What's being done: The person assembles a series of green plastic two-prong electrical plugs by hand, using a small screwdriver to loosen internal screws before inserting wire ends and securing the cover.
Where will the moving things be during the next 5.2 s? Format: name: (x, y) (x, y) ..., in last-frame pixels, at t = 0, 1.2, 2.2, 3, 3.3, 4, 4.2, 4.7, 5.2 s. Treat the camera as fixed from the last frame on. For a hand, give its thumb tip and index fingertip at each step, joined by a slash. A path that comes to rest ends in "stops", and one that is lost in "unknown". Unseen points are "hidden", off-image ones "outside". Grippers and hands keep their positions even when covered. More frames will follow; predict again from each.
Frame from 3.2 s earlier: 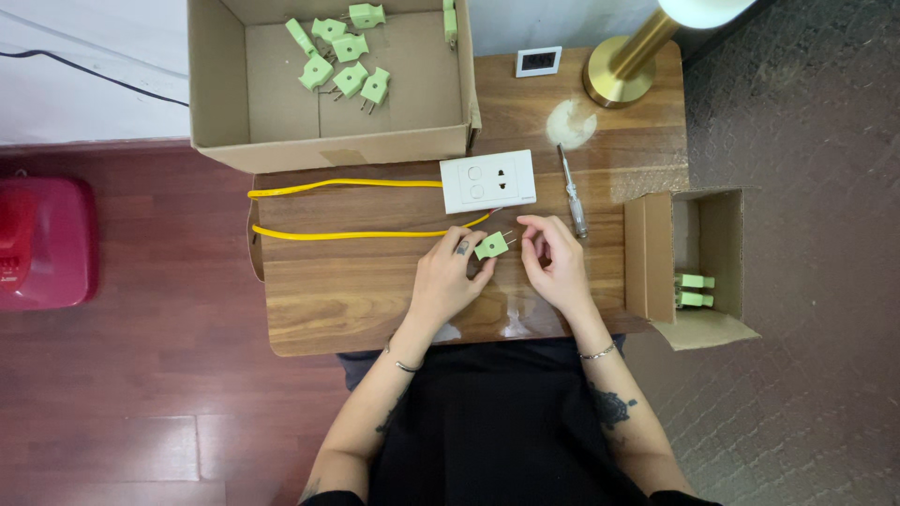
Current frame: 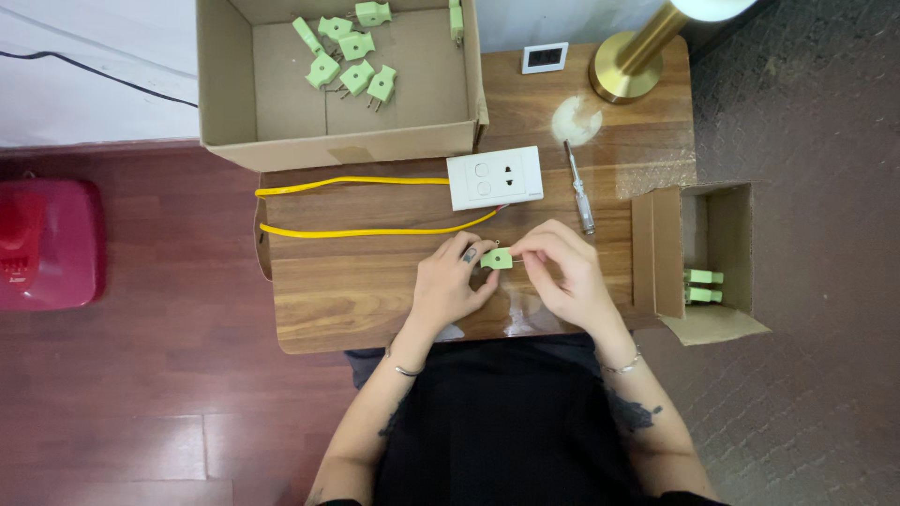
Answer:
green plug cover: (496, 257) (500, 262) (512, 248) (508, 240) (510, 237) (508, 239) (508, 238) (513, 227) (518, 231)
right hand: (525, 257)/(511, 256) (508, 274)/(506, 251) (518, 258)/(519, 239) (526, 241)/(517, 238) stops

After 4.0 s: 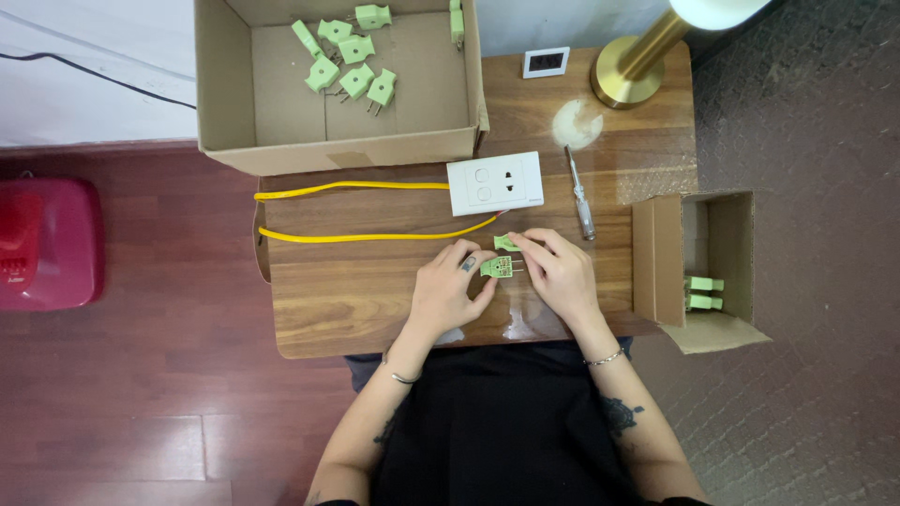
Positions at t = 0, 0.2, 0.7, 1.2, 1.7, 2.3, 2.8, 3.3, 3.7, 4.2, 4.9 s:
green plug cover: (506, 243) (506, 242) (511, 230) (517, 235) (525, 231) stops
right hand: (524, 246)/(511, 238) (523, 246)/(511, 240) (523, 245)/(512, 236) (527, 245)/(517, 237) (527, 241)/(526, 235) (520, 261)/(520, 261) (528, 257)/(527, 256) (536, 254)/(538, 254) (532, 259)/(530, 255) (527, 268)/(526, 267) (523, 273)/(523, 268)

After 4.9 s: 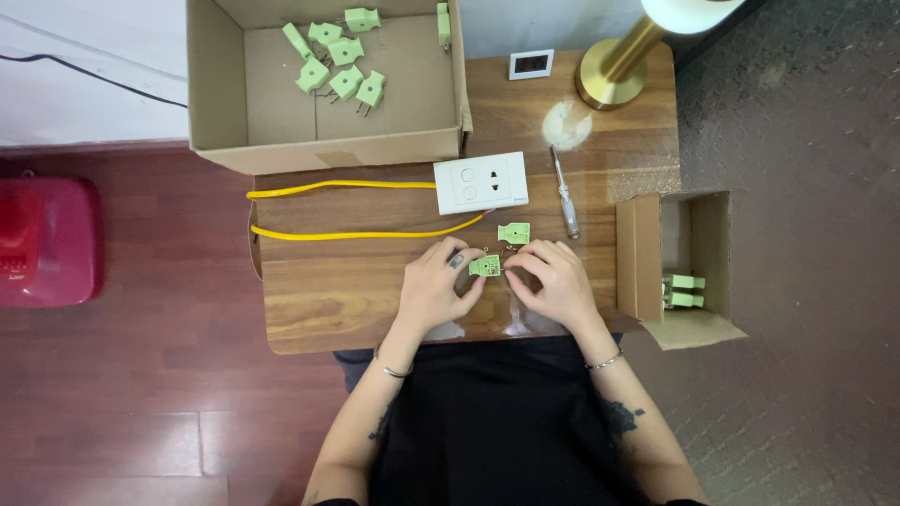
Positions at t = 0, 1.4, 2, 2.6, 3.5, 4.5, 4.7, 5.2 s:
yellow electrical cable: (347, 233) (347, 233) (347, 233) (346, 241) (342, 251) stops
left hand: (481, 280)/(482, 257) (478, 280)/(480, 256) (471, 270)/(479, 247) (463, 237)/(467, 230) (451, 268)/(451, 268) (460, 268)/(462, 269) stops
right hand: (507, 272)/(508, 267) (518, 260)/(516, 251) (495, 275)/(496, 254) stops

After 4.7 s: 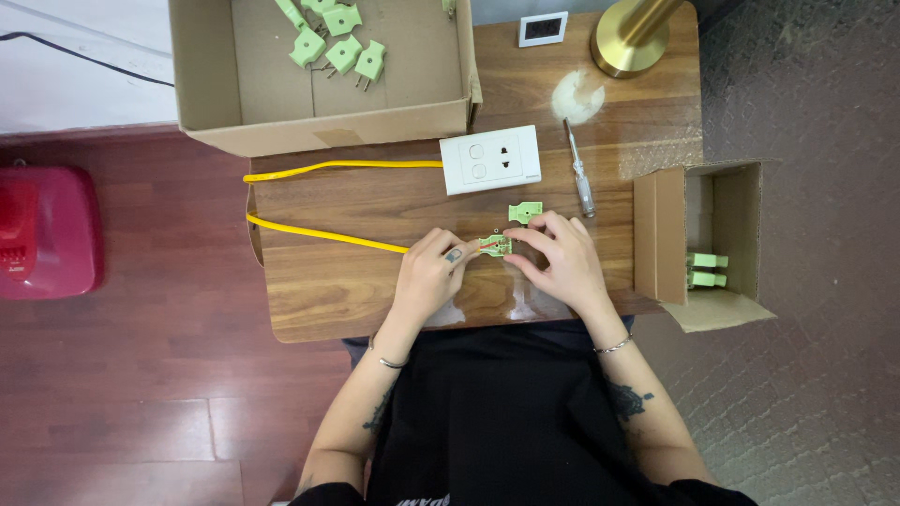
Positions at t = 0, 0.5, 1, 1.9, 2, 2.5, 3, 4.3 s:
right hand: (505, 254)/(508, 234) (506, 253)/(507, 232) (515, 248)/(516, 234) (531, 241)/(530, 240) (529, 240)/(528, 240) (515, 246)/(514, 247) (518, 247)/(513, 250) (535, 235)/(536, 235)

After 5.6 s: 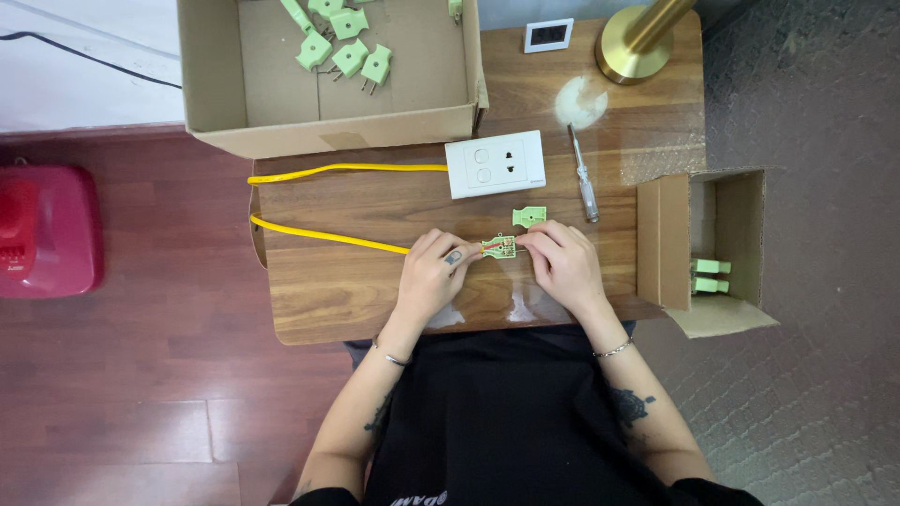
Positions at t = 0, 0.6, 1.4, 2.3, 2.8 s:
right hand: (527, 242)/(522, 245) (512, 247)/(512, 244) (517, 240)/(516, 238) (528, 231)/(528, 218) (536, 224)/(535, 209)

